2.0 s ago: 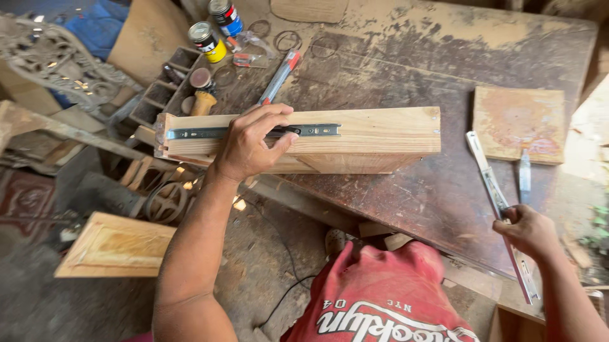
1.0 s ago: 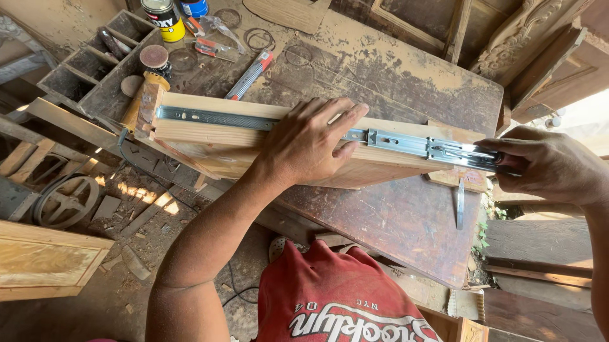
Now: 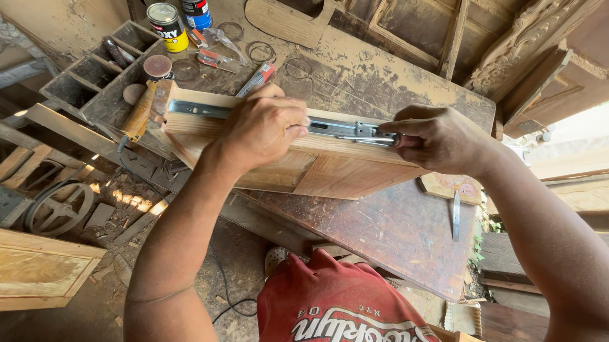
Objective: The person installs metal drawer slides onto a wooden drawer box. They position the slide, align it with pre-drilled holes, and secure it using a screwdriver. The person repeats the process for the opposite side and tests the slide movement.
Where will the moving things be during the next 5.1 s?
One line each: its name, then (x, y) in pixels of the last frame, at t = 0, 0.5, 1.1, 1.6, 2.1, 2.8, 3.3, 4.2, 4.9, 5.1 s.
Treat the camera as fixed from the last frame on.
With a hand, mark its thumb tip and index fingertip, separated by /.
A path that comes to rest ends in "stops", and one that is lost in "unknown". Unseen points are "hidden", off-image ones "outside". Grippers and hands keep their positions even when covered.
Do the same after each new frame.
shallow wooden drawer with carved front: (300, 154) (294, 163) (289, 165) (321, 149) (415, 198) (467, 307) (399, 254) (378, 245) (431, 261) (415, 258)
metal drawer slide rail: (366, 133) (308, 137) (253, 137) (303, 112) (414, 172) outside (417, 338) (398, 320) (468, 331) (456, 325)
second metal drawer slide rail: hidden hidden hidden hidden hidden hidden hidden hidden (453, 173) (422, 167)
red-handled screwdriver: (385, 140) (287, 144) (205, 139) (479, 105) (536, 230) (520, 337) (458, 326) (487, 303) (478, 321) (460, 327)
left hand: (308, 130)/(305, 132) (143, 84)/(185, 80) (168, 91)/(204, 107) (172, 75)/(201, 89) (287, 102)/(313, 124) outside (363, 333)/(331, 299) (337, 317)/(335, 307) (388, 230)/(379, 226) (387, 179)/(385, 176)
right hand: (392, 146)/(377, 132) (304, 148)/(271, 133) (228, 141)/(210, 128) (467, 127)/(485, 118) (533, 229)/(506, 213) (532, 333)/(492, 312) (469, 306)/(455, 313) (474, 302)/(467, 297) (461, 314)/(468, 314) (447, 321)/(448, 328)

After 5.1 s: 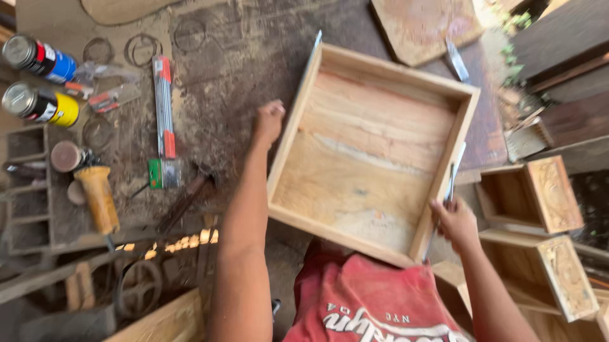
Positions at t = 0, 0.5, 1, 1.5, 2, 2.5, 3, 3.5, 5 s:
shallow wooden drawer with carved front: (373, 155) (374, 162) (373, 152) (376, 141) (372, 150) (391, 138) (391, 132) (372, 142) (383, 149)
metal drawer slide rail: (445, 195) (446, 197) hidden hidden hidden (453, 204) (426, 190) (427, 196) hidden
second metal drawer slide rail: (314, 49) (304, 139) (300, 139) (306, 131) (308, 138) hidden hidden hidden (320, 144)
red-handled screwdriver: (449, 195) (452, 212) (445, 207) (452, 206) (446, 234) (461, 220) (447, 204) (438, 206) (460, 215)
left hand: (285, 101)/(284, 96) (291, 152)/(292, 142) (288, 185)/(279, 170) (276, 177)/(281, 163) (272, 182)/(276, 169) (286, 144)/(293, 137) (278, 133)/(287, 125) (276, 142)/(280, 135) (311, 138)/(313, 126)
right hand: (431, 200)/(440, 200) (435, 212)/(438, 221) (428, 206)/(434, 216) (434, 204)/(438, 215) (428, 229)/(430, 227) (442, 223)/(438, 220) (427, 215)/(428, 210) (425, 214)/(424, 210) (447, 219)/(451, 222)

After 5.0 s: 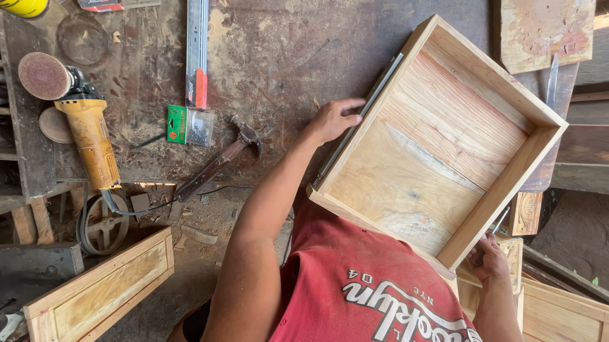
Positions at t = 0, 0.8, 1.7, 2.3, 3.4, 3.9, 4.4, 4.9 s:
shallow wooden drawer with carved front: (440, 147) (441, 147) (449, 147) (440, 142) (434, 138) (449, 141) (399, 197) (359, 234)
second metal drawer slide rail: (360, 121) (360, 121) (363, 117) (412, 30) (353, 108) (357, 101) (312, 228) (336, 321)
red-handled screwdriver: (495, 228) (494, 230) (564, 241) (419, 131) (467, 141) hidden hidden hidden
left hand: (360, 119)/(361, 100) (367, 107)/(368, 86) (345, 145)/(354, 121) (409, 35)/(410, 27) (354, 130)/(332, 105) (349, 137)/(345, 123) (343, 279)/(318, 267) (360, 317)/(340, 311)
right hand: (479, 228)/(482, 232) (483, 226)/(483, 226) (528, 230)/(539, 228) (405, 151)/(437, 127) (458, 151)/(466, 149) (491, 202)/(494, 196) (476, 196)/(466, 169) (425, 193)/(421, 177)

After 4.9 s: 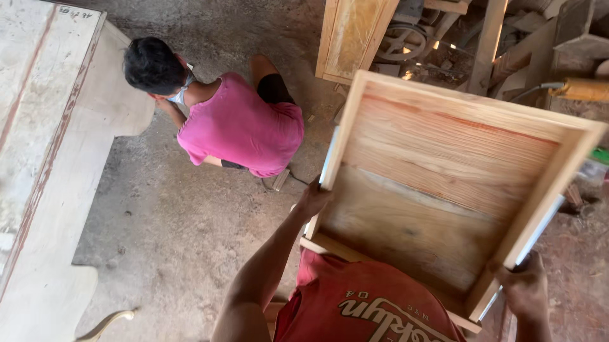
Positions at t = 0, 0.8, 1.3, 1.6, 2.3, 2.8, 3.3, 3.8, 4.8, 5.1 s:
shallow wooden drawer with carved front: (442, 195) (398, 148) (335, 94) (301, 42) (279, 29) (294, 59) (319, 46) (312, 64) (295, 63) (293, 43)
second metal drawer slide rail: (325, 171) (327, 89) (268, 63) outside (213, 24) hidden hidden hidden hidden hidden
red-handled screwdriver: hidden hidden (401, 82) (390, 53) outside outside outside (378, 24) (343, 77) (305, 128)
left hand: (330, 196)/(327, 178) (330, 71)/(330, 94) (273, 22)/(276, 46) outside (219, 27)/(217, 28) (240, 65)/(237, 65) (251, 46)/(248, 53) (250, 61)/(252, 67) (250, 66)/(247, 79) (235, 37)/(228, 55)
right hand: (493, 266)/(510, 262) (442, 152)/(442, 147) (402, 90)/(394, 95) (380, 34)/(368, 42) outside (345, 8)/(350, 6) outside (377, 27)/(368, 27) (337, 75)/(336, 81) (298, 127)/(295, 132)

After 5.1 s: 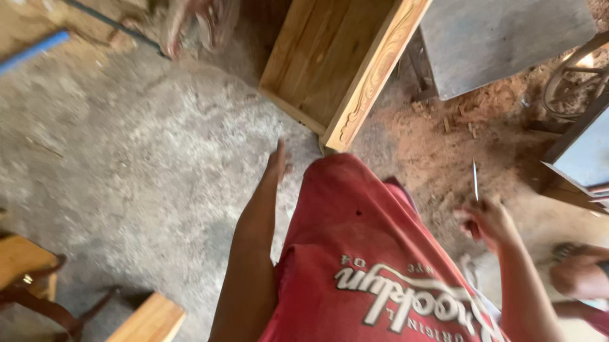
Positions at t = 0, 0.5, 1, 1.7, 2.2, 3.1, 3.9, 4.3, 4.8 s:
red-handled screwdriver: (476, 195) (433, 233) (373, 236) (450, 232) (521, 256) (495, 290) outside outside outside
deep wooden drawer box: hidden hidden hidden (575, 273) (575, 273) (575, 273) outside outside outside
left hand: (282, 137)/(287, 146) (329, 118)/(313, 113) (450, 166)/(463, 158) (520, 92)/(527, 79) outside outside outside outside (558, 314)/outside
right hand: (467, 204)/(464, 207) (420, 235)/(415, 240) (364, 240)/(366, 233) (436, 231)/(438, 227) (524, 253)/(521, 251) (504, 292)/(504, 291) (524, 340)/(522, 339) outside outside

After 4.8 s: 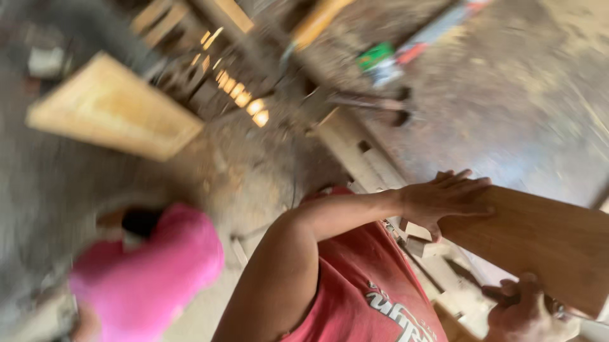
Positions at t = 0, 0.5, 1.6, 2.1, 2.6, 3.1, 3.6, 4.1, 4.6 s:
red-handled screwdriver: (528, 302) (454, 266) hidden (361, 62) (370, 70) (337, 42) (322, 43) stops
deep wooden drawer box: (523, 247) (438, 209) (403, 132) stops
green and clear screw packet: (381, 65) (381, 65) (329, 44) outside outside stops
packaged drawer slides with red ends: (440, 28) (440, 28) (440, 28) (440, 28) outside (342, 35) (334, 41) stops
left hand: (435, 250)/(490, 216) (387, 219)/(411, 185) (310, 30)/(314, 25) (312, 5)/(311, 3) (356, 21)/(356, 3) (314, 38)/(318, 43) (310, 47)/(318, 46) (311, 46)/(316, 46) (318, 41)/(321, 48)
right hand: (526, 278)/(533, 275) (433, 252)/(431, 243) (303, 145)/(311, 143) (349, 75)/(365, 61) (351, 84)/(368, 70) (331, 47)/(339, 44) (319, 48)/(326, 41) stops

